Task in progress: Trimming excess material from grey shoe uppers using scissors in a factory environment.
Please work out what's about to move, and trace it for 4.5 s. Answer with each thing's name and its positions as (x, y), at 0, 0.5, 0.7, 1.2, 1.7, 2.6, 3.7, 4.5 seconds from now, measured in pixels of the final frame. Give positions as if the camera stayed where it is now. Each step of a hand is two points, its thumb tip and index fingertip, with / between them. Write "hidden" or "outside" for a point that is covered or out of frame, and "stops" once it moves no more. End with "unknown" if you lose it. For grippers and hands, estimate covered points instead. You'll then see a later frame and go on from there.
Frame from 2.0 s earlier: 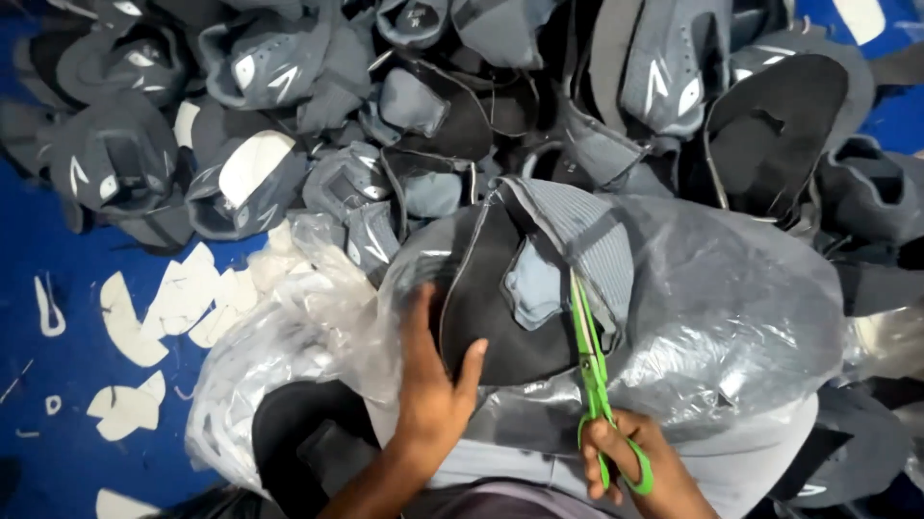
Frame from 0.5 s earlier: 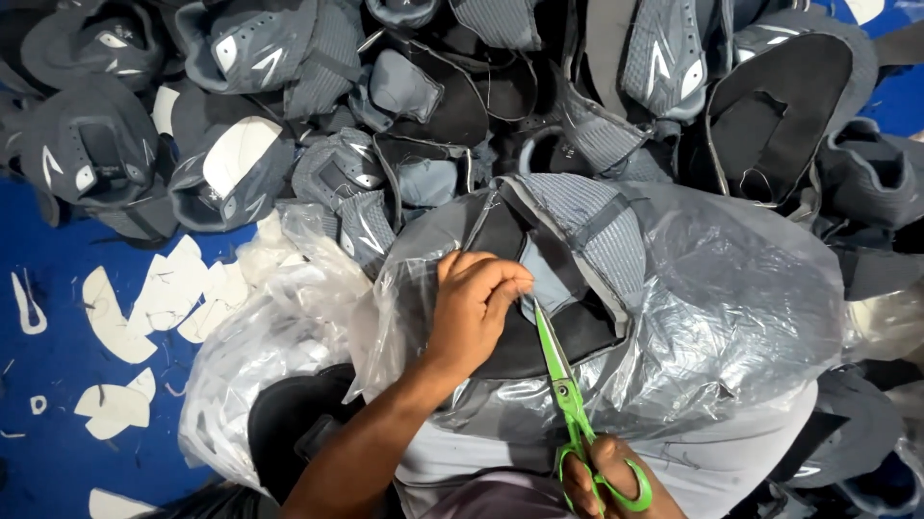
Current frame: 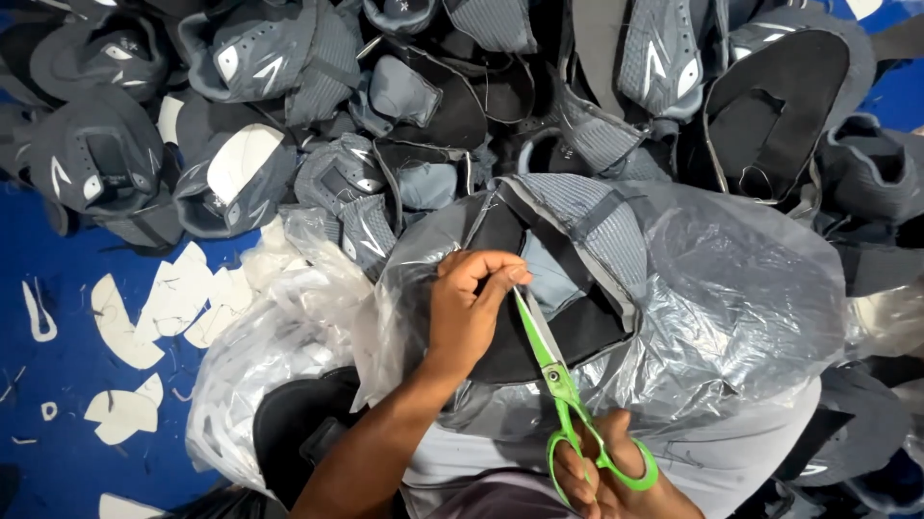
green-handled scissors: (559, 386) (554, 379) (560, 382) (625, 385) (723, 249) (717, 259) (747, 268) (639, 347)
grey shoe upper: (549, 277) (549, 282) (547, 271) (547, 271) (556, 275) (563, 279) (580, 305) (518, 305)
left hand: (518, 264)/(520, 269) (518, 276)/(520, 283) (402, 216)/(424, 232) (511, 262)/(497, 221) (572, 269)/(538, 209) (503, 241)/(521, 220) (500, 364)/(544, 354) (482, 249)/(517, 205)

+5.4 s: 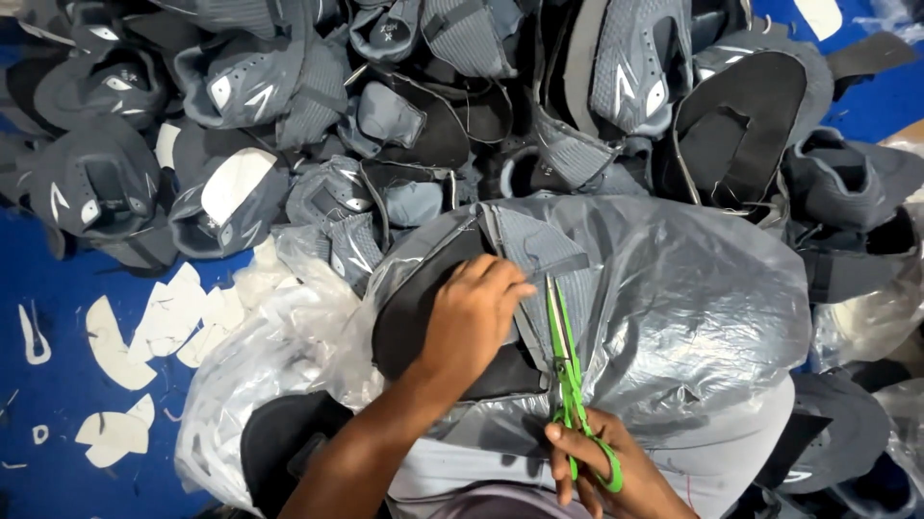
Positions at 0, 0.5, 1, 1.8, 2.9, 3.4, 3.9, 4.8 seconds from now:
green-handled scissors: (567, 375) (575, 381) (558, 390) (560, 371) (584, 382) (616, 346) (619, 429) (620, 409)
left hand: (534, 293)/(526, 270) (463, 264)/(467, 275) (352, 210)/(303, 162) (479, 302)/(480, 292) (469, 292)/(459, 266) (499, 301)/(486, 266) (550, 345)/(552, 340) (484, 262)/(456, 216)
right hand: (554, 427)/(560, 450) (584, 433)/(557, 460) (598, 439)/(558, 475) (627, 401)/(576, 465) (625, 439)/(593, 473) (612, 391)/(604, 429) (693, 503)/(617, 510) (633, 476)/(612, 501)

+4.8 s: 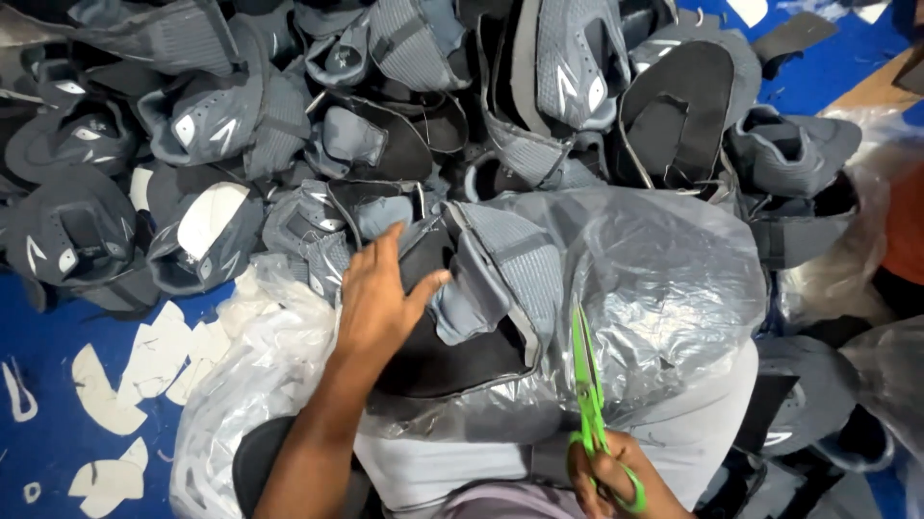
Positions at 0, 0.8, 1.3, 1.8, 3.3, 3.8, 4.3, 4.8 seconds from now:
green-handled scissors: (589, 396) (550, 332) (606, 289) (620, 278) (475, 303) (498, 260) (509, 236) (612, 278)
grey shoe upper: (416, 43) (416, 43) (437, 53) (471, 122) (318, 273) (138, 330) (443, 390) (476, 334)
left hand: (438, 271)/(406, 231) (699, 341)/(748, 269) (447, 76)/(453, 46) (514, 124)/(480, 122) (203, 287)/(215, 307) (225, 300)/(234, 312) (332, 318)/(351, 356) (389, 178)/(445, 187)
right hand: (606, 459)/(593, 488) (537, 394)/(546, 415) (568, 323)/(568, 341) (587, 320)/(578, 343) (555, 314)/(487, 392) (502, 321)/(507, 348) (507, 322)/(513, 304) (534, 370)/(533, 325)

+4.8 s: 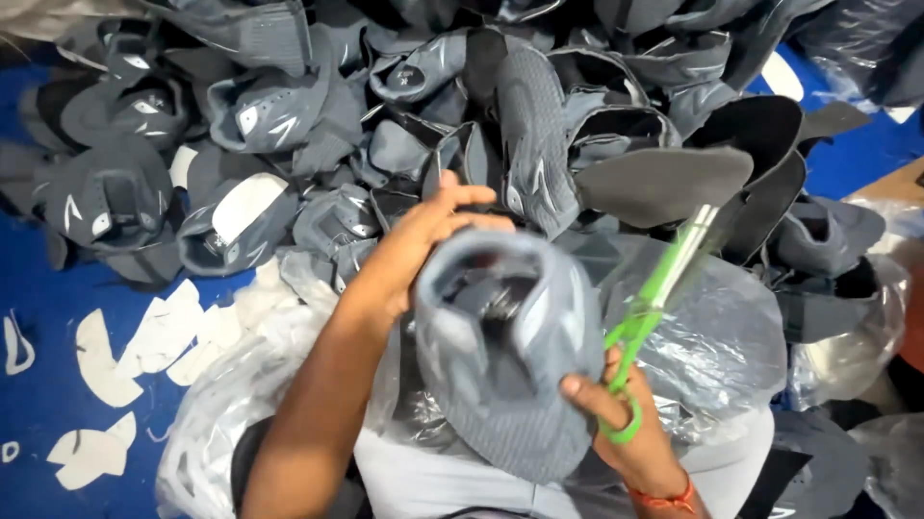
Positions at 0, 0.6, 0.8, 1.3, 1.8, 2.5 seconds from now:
green-handled scissors: (645, 310) (658, 306) (653, 317) (597, 374) (601, 377) (585, 377)
grey shoe upper: (508, 346) (525, 312) (494, 289) (467, 282) (478, 281) (475, 291)
left hand: (445, 180)/(493, 198) (475, 349)/(482, 318) (461, 339)/(448, 299) (428, 342)/(440, 321) (448, 335)/(451, 304) (444, 317)/(443, 288)
right hand: (557, 391)/(558, 347) (581, 362)/(612, 362) (600, 356)/(613, 352) (596, 410)/(643, 401) (607, 410)/(645, 390) (605, 418)/(629, 402)

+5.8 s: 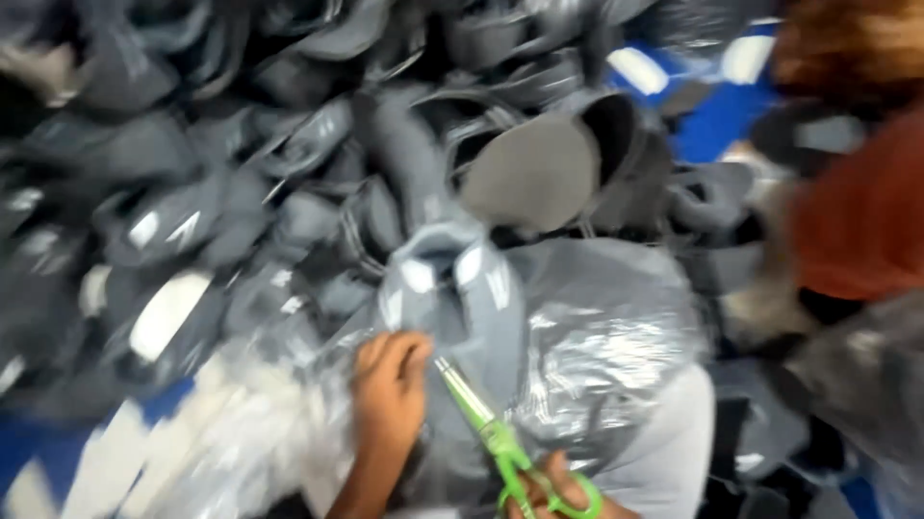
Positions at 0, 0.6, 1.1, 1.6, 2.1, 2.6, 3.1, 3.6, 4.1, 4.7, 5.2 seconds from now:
green-handled scissors: hidden (491, 436) (535, 403) (568, 362) (552, 384) (546, 375) (578, 364) (629, 314) (577, 334) (538, 388) (531, 389)
grey shoe upper: (455, 324) (444, 338) (446, 342) (444, 346) (455, 350) (467, 338) (412, 257) (479, 328) (447, 305) (419, 307) (433, 308)
left hand: (424, 346)/(423, 345) (415, 372)/(416, 365) (189, 351)/(186, 356) (414, 337)/(369, 297) (541, 487)/(517, 448) (491, 305)/(476, 285) (370, 280)/(386, 267) (368, 332)/(426, 314) (437, 366)/(430, 340) (412, 370)/(410, 358) (417, 372)/(416, 355)

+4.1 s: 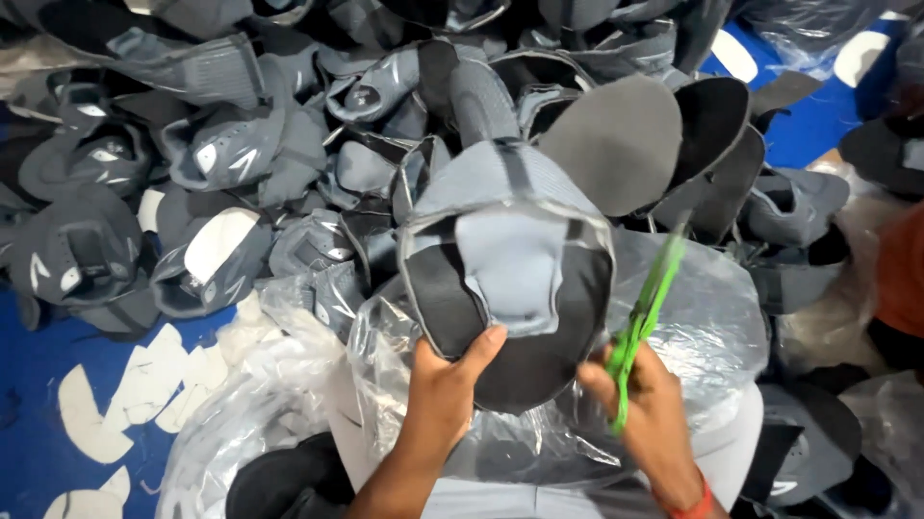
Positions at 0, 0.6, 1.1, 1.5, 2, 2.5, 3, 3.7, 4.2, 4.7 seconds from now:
green-handled scissors: (638, 324) (587, 372) (581, 372) (581, 376) (589, 380) (698, 300) (667, 286) (604, 342) (582, 385) (604, 402)
grey shoe upper: (508, 274) (481, 272) (495, 275) (504, 281) (471, 249) (544, 322) (512, 338) (420, 293) (513, 253) hidden
left hand: (495, 332)/(488, 306) (472, 331)/(469, 320) (477, 334)/(475, 318) (479, 338)/(479, 326) (440, 321)/(444, 308) (468, 386)/(478, 343) (452, 353)/(472, 386) (365, 293)/(388, 269) (489, 275)/(466, 243) (551, 199)/(503, 174)
right hand: (584, 374)/(601, 367) (593, 414)/(634, 402) (586, 412)/(629, 388) (584, 418)/(629, 394) (578, 428)/(615, 408) (597, 351)/(613, 326) (579, 348)/(595, 335) (576, 401)/(588, 394) (565, 363)/(571, 364) (574, 361)/(572, 378)

